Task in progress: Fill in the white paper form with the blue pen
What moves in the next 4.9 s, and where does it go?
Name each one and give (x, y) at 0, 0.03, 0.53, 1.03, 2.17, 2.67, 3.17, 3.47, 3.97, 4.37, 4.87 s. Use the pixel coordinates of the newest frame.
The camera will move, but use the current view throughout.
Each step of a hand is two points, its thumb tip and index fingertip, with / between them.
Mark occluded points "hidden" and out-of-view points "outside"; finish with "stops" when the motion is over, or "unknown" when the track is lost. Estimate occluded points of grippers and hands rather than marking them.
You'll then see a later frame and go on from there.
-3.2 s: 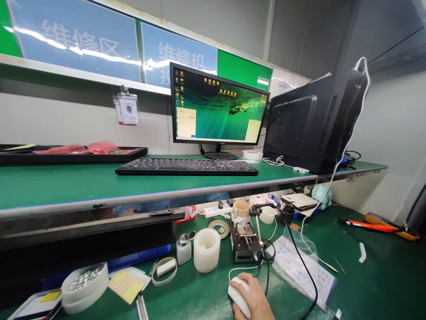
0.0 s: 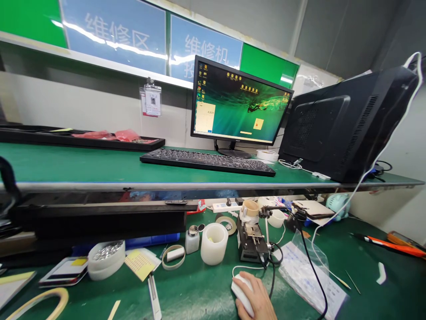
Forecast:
white computer mouse: (243, 294) (243, 294) (243, 294) (248, 288) (253, 268) stops
right hand: (240, 299)/(229, 279) (240, 299)/(229, 279) (239, 298)/(229, 279) (236, 293)/(231, 274) outside outside outside outside outside outside outside

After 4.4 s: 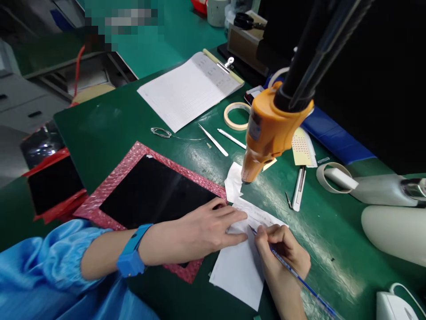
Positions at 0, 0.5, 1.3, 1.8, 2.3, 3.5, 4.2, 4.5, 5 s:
blue ballpoint pen: (289, 268) (285, 268) (284, 266) (280, 264) (280, 263) (282, 264) stops
left hand: (222, 226)/(247, 231) (229, 229)/(246, 227) (228, 229)/(244, 226) (232, 227)/(237, 224) (232, 228)/(237, 224) (232, 229)/(237, 225) (227, 226)/(237, 226) stops
right hand: (256, 224)/(267, 251) (255, 224)/(265, 249) (252, 225)/(262, 251) (248, 221)/(258, 248) (248, 220)/(259, 248) (250, 220)/(259, 248) (250, 221)/(259, 247) (252, 222)/(261, 249) (254, 223)/(263, 249)

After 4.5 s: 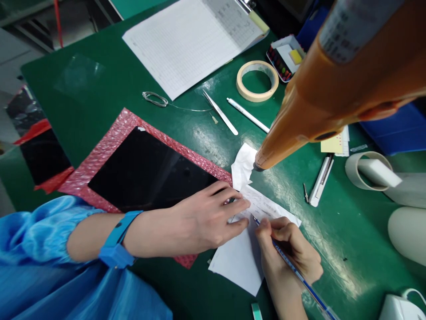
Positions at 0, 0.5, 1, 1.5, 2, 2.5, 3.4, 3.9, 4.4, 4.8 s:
blue ballpoint pen: (292, 265) (293, 266) (287, 265) (287, 264) (288, 264) (289, 265) (284, 265) (282, 264) (282, 264) (284, 266)
left hand: (234, 218)/(244, 217) (234, 218)/(242, 219) (238, 219)/(242, 217) (236, 216)/(242, 218) (235, 219)/(242, 219) (234, 218)/(242, 218) (237, 221)/(239, 220) (234, 224)/(237, 219) (233, 224)/(240, 221) (231, 227)/(241, 221)

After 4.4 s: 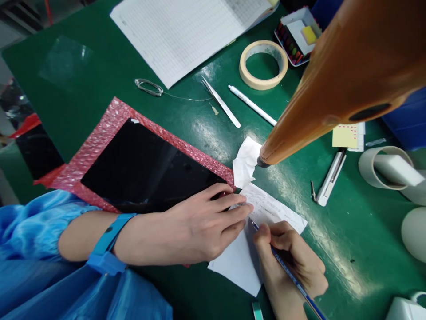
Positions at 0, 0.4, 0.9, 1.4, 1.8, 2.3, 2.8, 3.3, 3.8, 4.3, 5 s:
right hand: (260, 218)/(272, 256) (262, 223)/(275, 260) (261, 221)/(271, 258) (261, 222)/(273, 259) (263, 223)/(273, 260) (257, 225)/(268, 262) (256, 222)/(267, 257) (259, 224)/(269, 260) (260, 224)/(271, 261) (261, 224)/(272, 262) (271, 227)/(284, 267)

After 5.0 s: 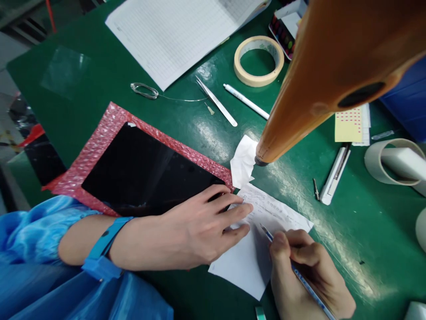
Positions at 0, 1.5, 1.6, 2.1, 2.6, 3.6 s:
blue ballpoint pen: (297, 274) (308, 283) (306, 284) (294, 275) (291, 269) (295, 272)
left hand: (226, 230)/(245, 224) (237, 238)/(255, 225) (237, 235)/(255, 224) (237, 240)/(251, 221) (238, 242)/(251, 221) (232, 241)/(250, 223)
right hand: (272, 228)/(286, 270) (278, 227)/(288, 267) (278, 229)/(287, 269) (266, 223)/(277, 261) stops

